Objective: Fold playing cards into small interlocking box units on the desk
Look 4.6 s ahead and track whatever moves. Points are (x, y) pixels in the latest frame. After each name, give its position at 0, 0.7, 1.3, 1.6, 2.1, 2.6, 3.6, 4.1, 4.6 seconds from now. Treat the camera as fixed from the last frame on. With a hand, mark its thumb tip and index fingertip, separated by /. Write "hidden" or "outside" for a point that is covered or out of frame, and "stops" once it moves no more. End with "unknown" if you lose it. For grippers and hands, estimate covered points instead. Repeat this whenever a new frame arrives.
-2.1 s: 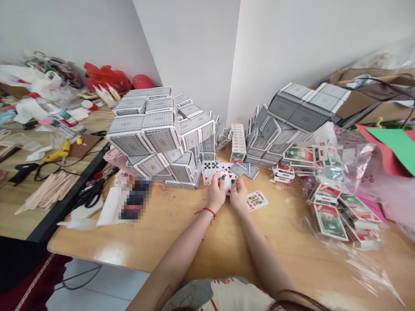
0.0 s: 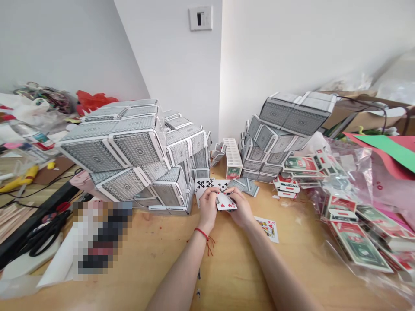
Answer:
pair of heart playing cards with grey backs: (225, 201) (211, 212) (219, 185) (220, 184) (223, 183) (224, 185) (228, 185) (228, 188) (226, 192)
right hand: (229, 196)/(228, 194) (219, 208)/(218, 209) (227, 193)/(229, 195) (226, 196)/(227, 192) (229, 193)/(228, 195) (228, 194)/(233, 185) (228, 194)/(234, 195) (226, 196)/(233, 197) (232, 189)/(232, 190)

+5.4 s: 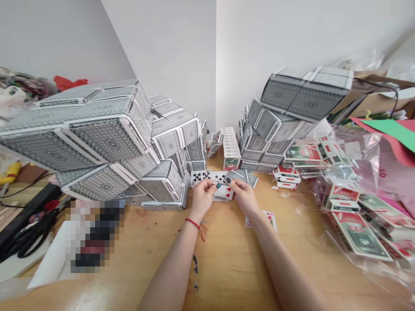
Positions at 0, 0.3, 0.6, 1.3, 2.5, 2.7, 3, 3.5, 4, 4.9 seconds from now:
pair of heart playing cards with grey backs: (222, 190) (222, 192) (220, 196) (221, 194) (222, 185) (221, 183) (224, 182) (219, 187) (219, 182) (217, 187)
left hand: (218, 186)/(217, 186) (217, 184)/(217, 183) (218, 186)/(219, 186) (218, 185)/(221, 184) (216, 183)/(217, 181) (216, 183)/(216, 179) (219, 186)/(218, 187) (215, 182)/(214, 181) (212, 180)/(216, 184) (210, 184)/(214, 180)
right hand: (230, 182)/(228, 188) (229, 190)/(226, 189) (226, 195)/(222, 192) (223, 193)/(226, 196) (227, 184)/(228, 184) (227, 185)/(227, 184) (226, 184)/(229, 175) (228, 184)/(228, 185) (225, 184)/(228, 187) (222, 185)/(222, 185)

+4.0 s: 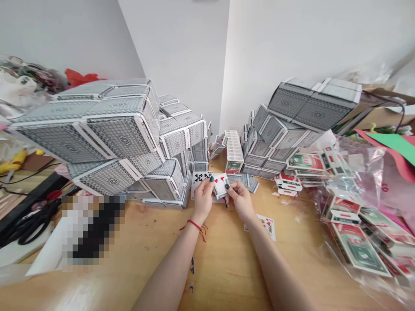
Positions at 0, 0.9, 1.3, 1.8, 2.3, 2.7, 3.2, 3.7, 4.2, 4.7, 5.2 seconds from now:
pair of heart playing cards with grey backs: (220, 185) (218, 189) (218, 191) (218, 194) (219, 198) (220, 196) (219, 195) (219, 195) (222, 185) (220, 188) (224, 187)
left hand: (214, 181)/(217, 186) (211, 186)/(216, 182) (210, 186)/(213, 182) (214, 187)/(216, 185) (215, 186)/(215, 192) (214, 183)/(217, 185) (221, 187)/(220, 185) (217, 185)/(218, 193) (216, 185)/(216, 176) (211, 184)/(213, 176) (219, 186)/(223, 177)
right hand: (226, 187)/(229, 190) (224, 187)/(223, 188) (223, 189)/(221, 185) (223, 189)/(222, 187) (221, 188)/(216, 192) (222, 189)/(217, 189) (222, 190)/(217, 186) (221, 190)/(216, 189) (221, 188)/(221, 185) stops

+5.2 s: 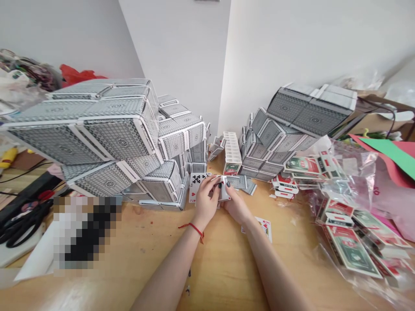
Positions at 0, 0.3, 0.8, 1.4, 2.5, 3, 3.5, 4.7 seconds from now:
left hand: (217, 188)/(221, 179) (216, 187)/(221, 181) (210, 187)/(209, 175) (208, 185)/(207, 181) (220, 198)/(218, 199) (218, 201)/(216, 201) (216, 200)/(217, 195) (217, 199)/(223, 182)
right hand: (226, 186)/(220, 186) (225, 187)/(221, 190) (225, 185)/(221, 187) (230, 184)/(229, 181) (227, 186)/(225, 179) (223, 190)/(222, 182) (222, 192)/(222, 185) (221, 192)/(226, 184)

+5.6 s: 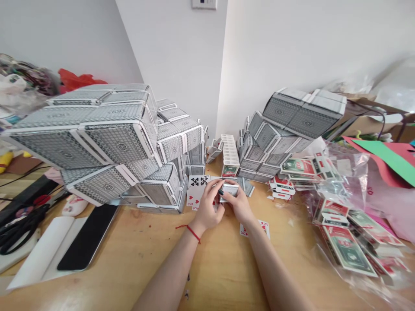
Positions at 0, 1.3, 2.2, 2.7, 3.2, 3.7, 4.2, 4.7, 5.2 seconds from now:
pair of heart playing cards with grey backs: (228, 192) (225, 186) (221, 189) (219, 190) (220, 190) (220, 189) (219, 188) stops
left hand: (220, 204)/(226, 182) (224, 198)/(220, 181) (221, 201)/(220, 182) (215, 199)/(220, 182) (215, 199)/(219, 182) (214, 199)/(220, 182) (212, 198)/(218, 181) stops
right hand: (223, 193)/(225, 181) (230, 190)/(228, 179) (226, 197)/(224, 179) (223, 191)/(220, 185) (225, 189)/(221, 188) (225, 190)/(223, 191) (224, 189)/(224, 194) (225, 188)/(225, 195) (220, 192)/(224, 191)

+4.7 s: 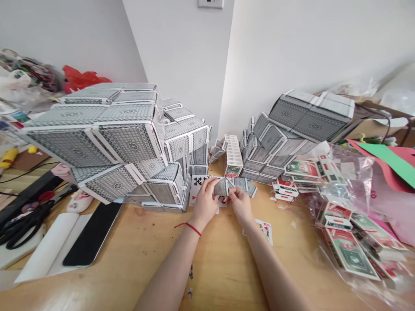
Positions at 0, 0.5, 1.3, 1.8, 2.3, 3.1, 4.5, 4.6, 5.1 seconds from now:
pair of heart playing cards with grey backs: (222, 187) (220, 186) (222, 187) (222, 187) (223, 185) (218, 188) (217, 197) (217, 198) (243, 181)
left hand: (214, 196)/(221, 180) (214, 195)/(218, 180) (215, 196)/(221, 180) (216, 196)/(220, 179) (217, 195)/(219, 178) (214, 188)/(215, 185) (213, 183)/(213, 199) (209, 182)/(212, 201) (205, 184)/(207, 203)
right hand: (228, 188)/(228, 195) (223, 192)/(227, 191) (225, 193)/(226, 182) (224, 195)/(225, 184) (223, 193)/(224, 187) (222, 191)/(220, 193) (223, 192)/(219, 208) (225, 190)/(223, 205) (243, 185)/(252, 181)

